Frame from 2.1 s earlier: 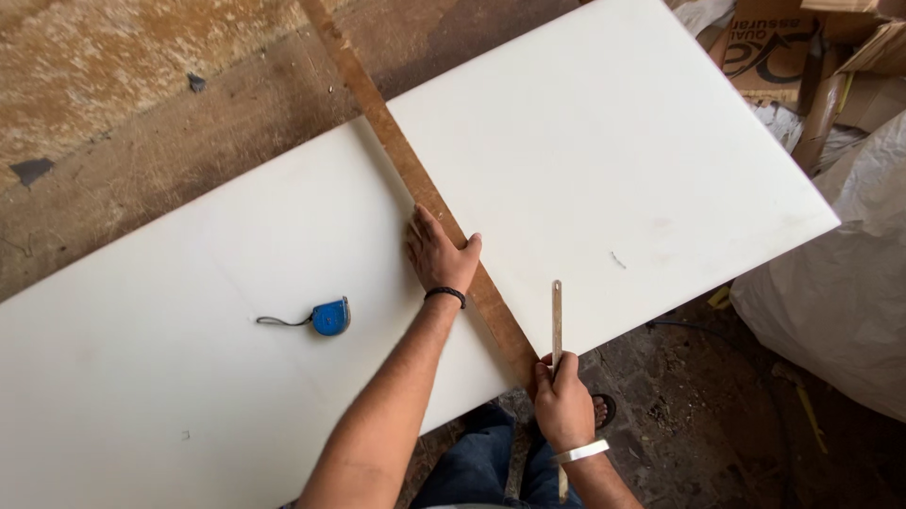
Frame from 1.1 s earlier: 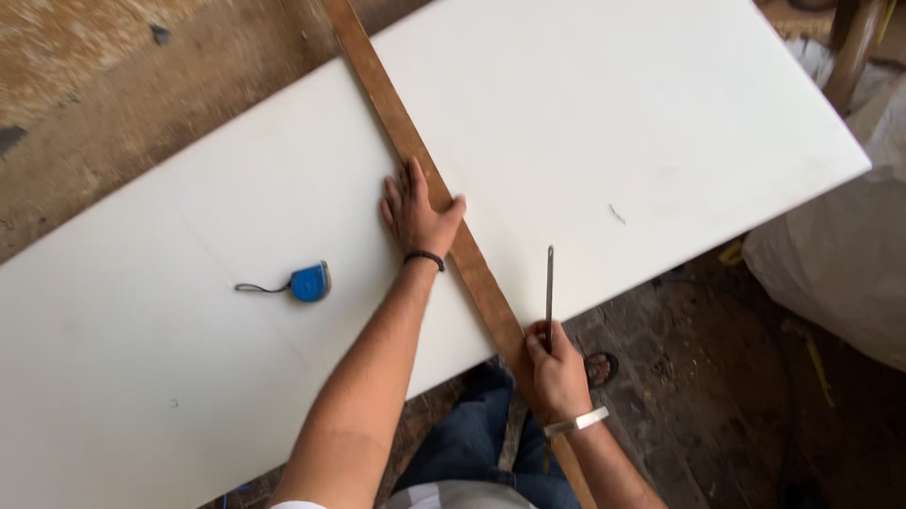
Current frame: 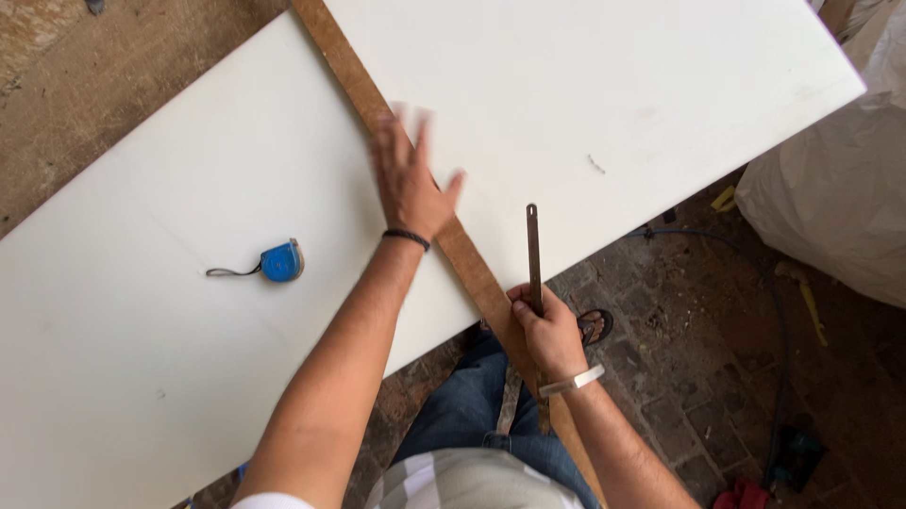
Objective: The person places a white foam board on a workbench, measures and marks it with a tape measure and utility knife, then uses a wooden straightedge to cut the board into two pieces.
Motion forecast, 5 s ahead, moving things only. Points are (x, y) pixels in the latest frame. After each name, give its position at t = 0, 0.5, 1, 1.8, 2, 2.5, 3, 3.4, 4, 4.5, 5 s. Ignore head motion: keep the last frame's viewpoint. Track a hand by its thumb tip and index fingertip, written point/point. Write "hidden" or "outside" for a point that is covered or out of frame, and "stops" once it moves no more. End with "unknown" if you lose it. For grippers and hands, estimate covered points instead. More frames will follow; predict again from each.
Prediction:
long wooden straightedge: (447, 230) (449, 248) (453, 246) (449, 231) (427, 203) (405, 167) (402, 166) (404, 169) (403, 169) (410, 194) (418, 209)
steel ruler blade: (538, 314) (539, 320) (541, 318) (567, 292) (547, 244) (416, 74) (403, 53) (403, 49) (417, 80) (408, 80) (449, 160)
left hand: (464, 181)/(424, 120) (502, 250)/(514, 162) (502, 251)/(514, 162) (472, 176)/(460, 131) (418, 139)/(382, 96) (402, 124)/(355, 79) (402, 128)/(354, 84) (402, 126)/(353, 84) (400, 129)/(353, 88) (417, 184)/(365, 112) (415, 199)/(365, 119)
right hand: (516, 307)/(508, 301) (515, 307)/(509, 303) (517, 305)/(511, 301) (543, 283)/(538, 278) (515, 247)/(529, 229) (379, 64)/(402, 51) (366, 46)/(388, 43) (365, 41)/(387, 41) (408, 101)/(437, 71) (447, 172)/(460, 163) (473, 241)/(499, 208)

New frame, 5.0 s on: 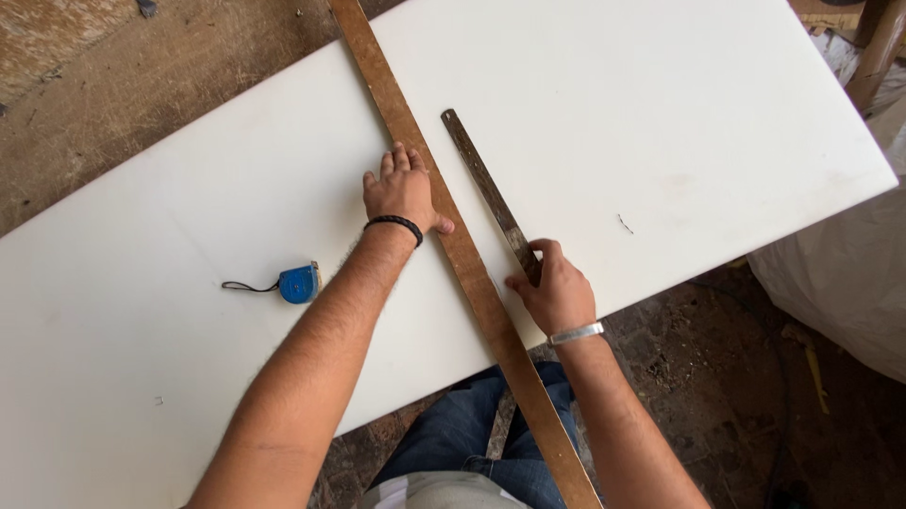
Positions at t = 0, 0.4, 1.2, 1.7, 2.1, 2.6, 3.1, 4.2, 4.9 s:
long wooden straightedge: (454, 240) (458, 245) (435, 198) (434, 192) (446, 221) (480, 268) (504, 306) (502, 306) (667, 211)
steel ruler blade: (493, 198) (492, 190) (402, 75) (404, 78) (440, 157) (519, 310) (549, 368) (551, 314) (810, 341)
left hand: (453, 231)/(411, 148) (453, 231)/(412, 148) (456, 252)/(420, 155) (455, 245)/(422, 155) (452, 234)/(416, 139) (480, 248)/(447, 174) (508, 312)/(470, 219) (506, 309)/(465, 222) (699, 194)/(685, 188)
right hand: (510, 280)/(537, 249) (523, 261)/(531, 260) (416, 104)/(414, 70) (411, 95)/(407, 67) (453, 190)/(447, 153) (535, 347)/(531, 316) (558, 405)/(556, 371) (577, 402)/(578, 395) (762, 426)/(755, 421)

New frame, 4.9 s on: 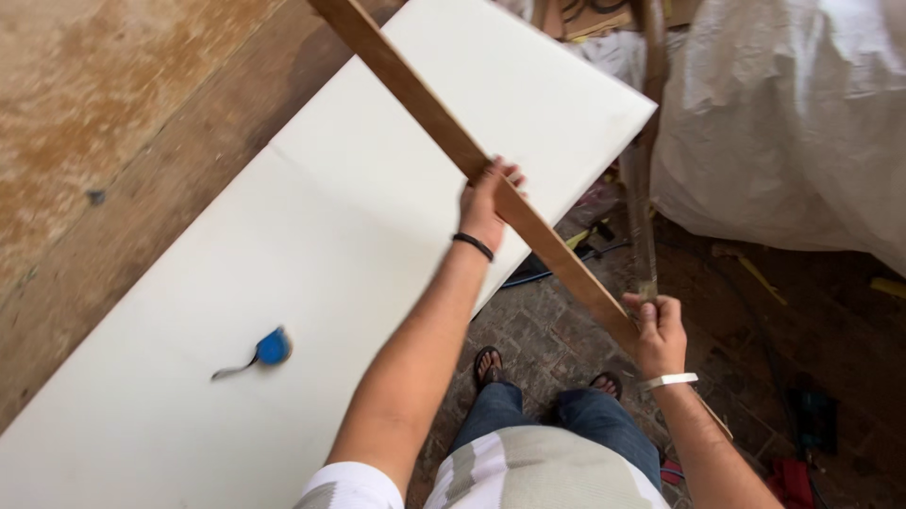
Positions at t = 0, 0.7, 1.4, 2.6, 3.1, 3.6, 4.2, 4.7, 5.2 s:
long wooden straightedge: (488, 180) outside (855, 233) stops
steel ruler blade: (641, 226) outside outside (341, 179) (315, 169) (329, 178) (400, 235) (427, 246) (522, 332)
left hand: (501, 160)/(501, 162) outside (716, 224)/(695, 219) (340, 213)/(323, 195) (343, 196)/(314, 183) (342, 193)/(313, 176) (347, 202)/(319, 184) (453, 306)/(414, 288) (450, 296)/(413, 277)
right hand: (647, 303)/(645, 303) outside outside (386, 216)/(375, 187) (367, 205)/(352, 183) (370, 206)/(356, 188) (434, 258)/(418, 238) (440, 264)/(429, 247) (549, 356)/(536, 331)

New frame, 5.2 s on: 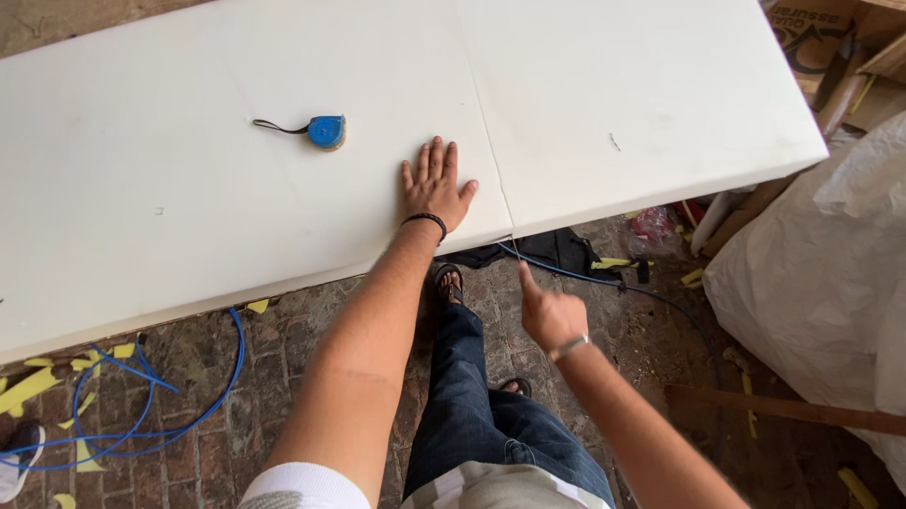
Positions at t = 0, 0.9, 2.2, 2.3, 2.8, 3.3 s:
steel ruler blade: (517, 252) (550, 290) (355, 16) stops
square white foam piece: (630, 73) (630, 73) (639, 15) (653, 11) (647, 24) (793, 103)
left hand: (474, 180)/(451, 142) (427, 142)/(432, 143) (455, 174)/(428, 140) (456, 184)/(422, 147) (455, 208)/(419, 148) (483, 201)/(451, 141)
right hand: (523, 293)/(526, 266) (591, 393)/(583, 380) (667, 129)/(664, 141) (698, 113)/(694, 127) (701, 112)/(699, 122) (826, 214)/(818, 201)

